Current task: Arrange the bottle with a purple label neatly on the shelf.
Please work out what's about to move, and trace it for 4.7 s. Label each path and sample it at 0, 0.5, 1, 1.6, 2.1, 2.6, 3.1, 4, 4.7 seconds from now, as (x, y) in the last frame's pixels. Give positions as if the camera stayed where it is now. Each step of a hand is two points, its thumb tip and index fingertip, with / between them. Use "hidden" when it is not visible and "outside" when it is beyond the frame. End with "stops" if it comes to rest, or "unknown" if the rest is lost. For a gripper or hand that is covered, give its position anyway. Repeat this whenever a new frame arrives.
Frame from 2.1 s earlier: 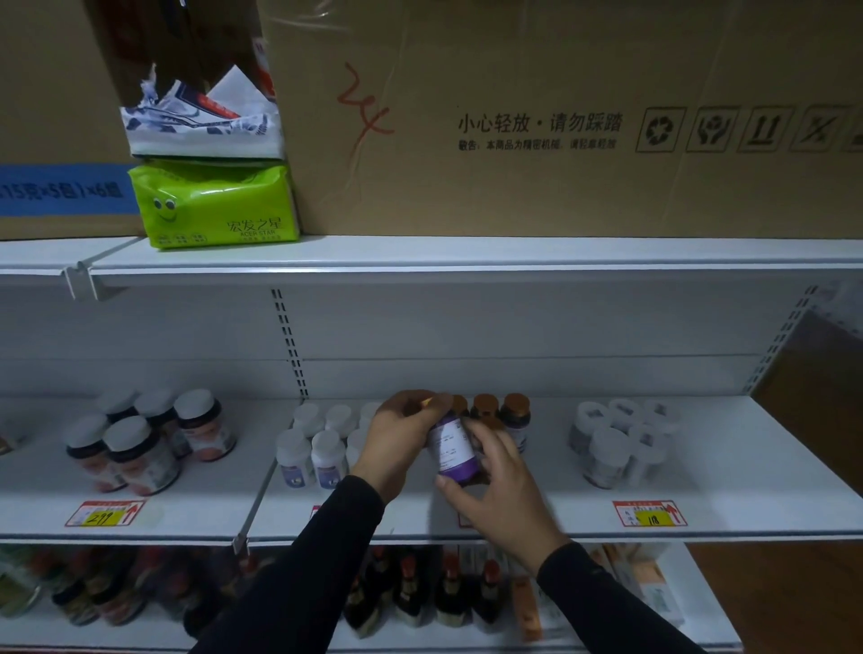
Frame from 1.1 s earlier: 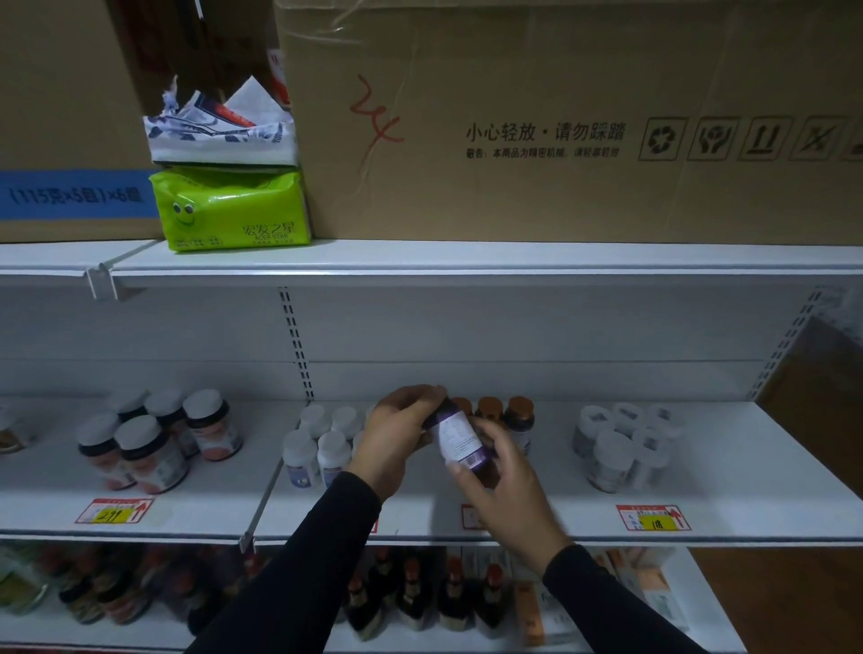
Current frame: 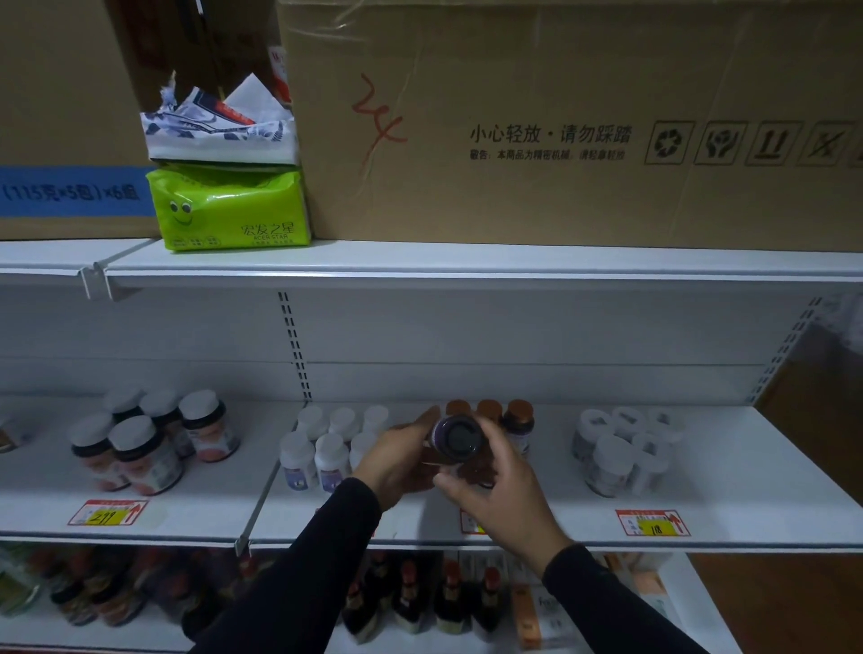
purple-label bottle with orange cap: (456, 440) (466, 432) (462, 429) (456, 448) (462, 449) (461, 456) (460, 464) stops
purple-label bottle with orange cap: hidden (491, 459) (491, 459) (491, 459) (491, 459) (495, 458) (497, 424) (476, 421) (472, 423)
left hand: (439, 406)/(456, 438) (475, 449)/(474, 400) (475, 437)/(475, 404) (464, 441)/(455, 438) (465, 438)/(458, 426) (505, 437)/(499, 423) (497, 387)/(490, 393) (465, 383)/(472, 382) (463, 381)/(463, 389)
right hand: (435, 475)/(464, 414) (451, 462)/(468, 411) (460, 459)/(470, 412) (507, 458)/(525, 417) (515, 459)/(524, 430) (524, 460)/(530, 433) (502, 458)/(520, 409) (466, 455)/(487, 407) (463, 460)/(480, 413)

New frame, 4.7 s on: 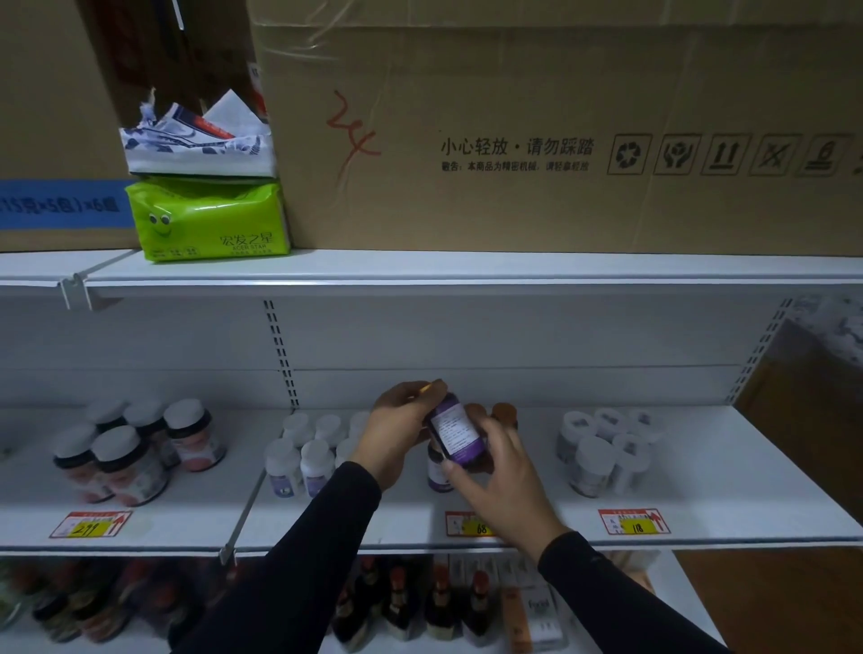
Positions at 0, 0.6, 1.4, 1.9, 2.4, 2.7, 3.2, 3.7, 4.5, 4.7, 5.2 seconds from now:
purple-label bottle with orange cap: (454, 426) (456, 415) (460, 414) (456, 418) (448, 421) (463, 407) (477, 419) (491, 436) (474, 463) (474, 463) (470, 470)
left hand: (444, 385)/(445, 392) (440, 378)/(445, 377) (434, 379)/(442, 374) (437, 382)/(447, 393) (433, 381)/(445, 390) (465, 410)/(462, 370) (475, 436)/(480, 393) (500, 419)/(505, 405) (486, 437)/(482, 435) (485, 436)/(481, 430) (446, 405)/(437, 389)
right hand: (445, 462)/(462, 417) (459, 441)/(473, 411) (465, 433)/(475, 410) (437, 469)/(460, 400) (430, 469)/(450, 401) (452, 443)/(467, 394) (461, 447)/(475, 406) (498, 453)/(504, 415) (513, 474)/(522, 433) (511, 462)/(517, 419) (503, 449)/(510, 412)

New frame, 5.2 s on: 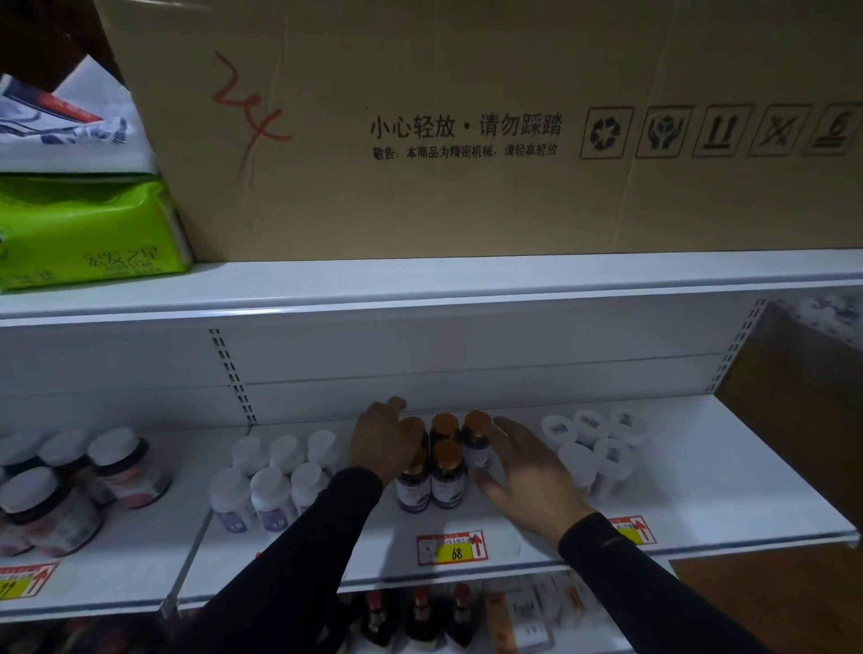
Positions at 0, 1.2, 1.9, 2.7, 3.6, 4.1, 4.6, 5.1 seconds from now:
purple-label bottle with orange cap: (413, 437) (413, 440) (404, 445) (408, 436) (406, 426) (408, 416) (405, 430) (406, 420)
left hand: (413, 420)/(403, 400) (399, 382)/(398, 404) (396, 393)/(397, 400) (393, 385)/(385, 394) (388, 377)/(382, 383) (400, 384)/(388, 374) (387, 383)/(401, 418) (415, 421)/(392, 363)
right hand: (476, 469)/(483, 425) (397, 479)/(419, 411) (394, 479)/(410, 416) (393, 477)/(420, 414) (400, 464)/(421, 411) (403, 454)/(412, 413) (382, 479)/(406, 404) (392, 466)/(416, 398)

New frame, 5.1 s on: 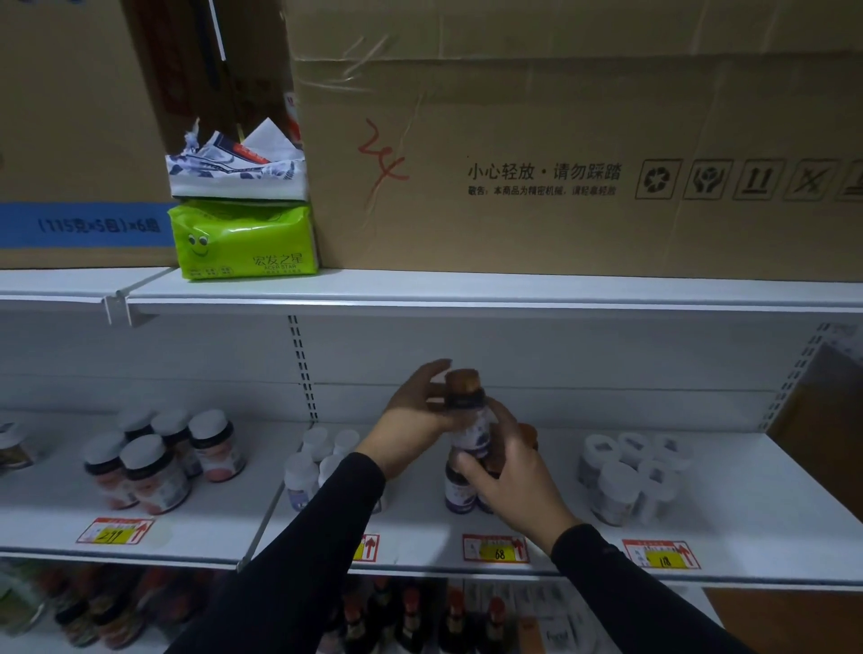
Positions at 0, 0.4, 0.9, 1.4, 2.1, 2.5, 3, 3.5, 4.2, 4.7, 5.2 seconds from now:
purple-label bottle with orange cap: (468, 414) (486, 426) (483, 422) (455, 409) (462, 439) hidden hidden hidden hidden hidden hidden
left hand: (475, 415)/(456, 365) (491, 448)/(495, 399) (487, 414)/(484, 391) (457, 393)/(450, 384) (467, 431)/(460, 432) (478, 423)/(471, 405) (497, 417)/(485, 425) (487, 374)/(484, 379) (473, 397)/(468, 394) (478, 397)/(469, 402) (488, 392)/(477, 395)
right hand: (453, 453)/(476, 397) (472, 455)/(485, 419) (471, 454)/(480, 414) (516, 457)/(530, 424) (536, 467)/(546, 438) (531, 462)/(542, 437) (537, 472)/(546, 448) (491, 460)/(511, 416) (465, 473)/(485, 417) (475, 469)/(488, 418) (480, 462)/(489, 424)

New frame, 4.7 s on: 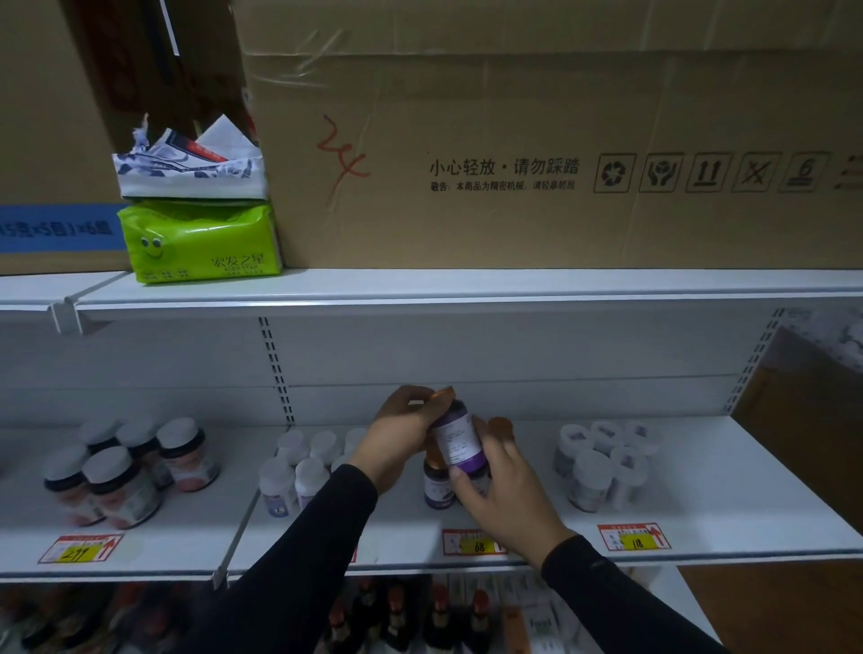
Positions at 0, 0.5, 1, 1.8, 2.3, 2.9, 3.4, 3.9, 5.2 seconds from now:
purple-label bottle with orange cap: (457, 434) (461, 432) (460, 431) (452, 423) (458, 417) (456, 417) (476, 419) (475, 416) (470, 434)
left hand: (452, 392)/(443, 398) (460, 387)/(451, 390) (460, 386)/(451, 386) (449, 376)/(434, 382) (459, 395)/(452, 380) (448, 385)/(449, 394) (475, 441)/(475, 393) (476, 408)/(473, 375) (480, 425)/(479, 417)
right hand: (450, 464)/(463, 413) (455, 457)/(464, 419) (452, 455)/(460, 416) (441, 459)/(449, 410) (455, 448)/(459, 406) (442, 453)/(467, 393) (463, 443)/(471, 401) (466, 442)/(477, 396) (508, 418)/(517, 397)

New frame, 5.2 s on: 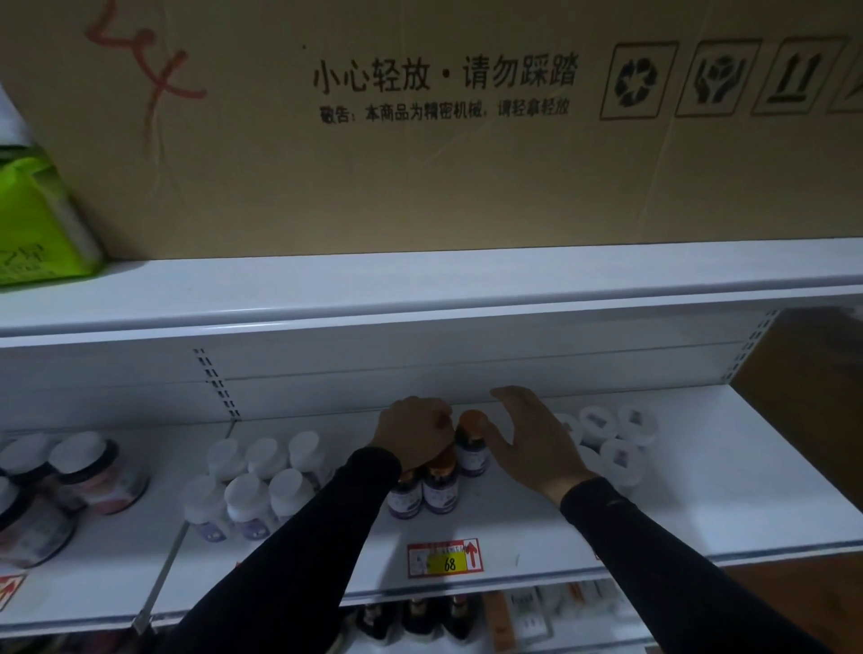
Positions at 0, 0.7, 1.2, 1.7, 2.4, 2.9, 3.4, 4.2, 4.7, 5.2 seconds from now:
purple-label bottle with orange cap: (472, 442) (481, 439) (428, 442) (379, 476) (387, 473) (386, 464) (386, 458) (385, 454) (387, 450) (385, 457)
left hand: (449, 425)/(449, 411) (482, 421)/(469, 417) (432, 382)/(418, 368) (391, 398)/(378, 399) (399, 396)/(381, 392) (392, 383)/(372, 387) (392, 377)/(374, 384) (396, 381)/(388, 365) (383, 372)/(387, 377) (373, 381)/(387, 423)
right hand: (481, 417)/(493, 387) (508, 437)/(519, 402) (417, 475)/(442, 398) (387, 489)/(389, 429) (386, 490)/(407, 423) (382, 492)/(404, 414) (382, 487)/(405, 414) (390, 475)/(404, 402) (383, 472)/(409, 384) (378, 485)/(408, 387)

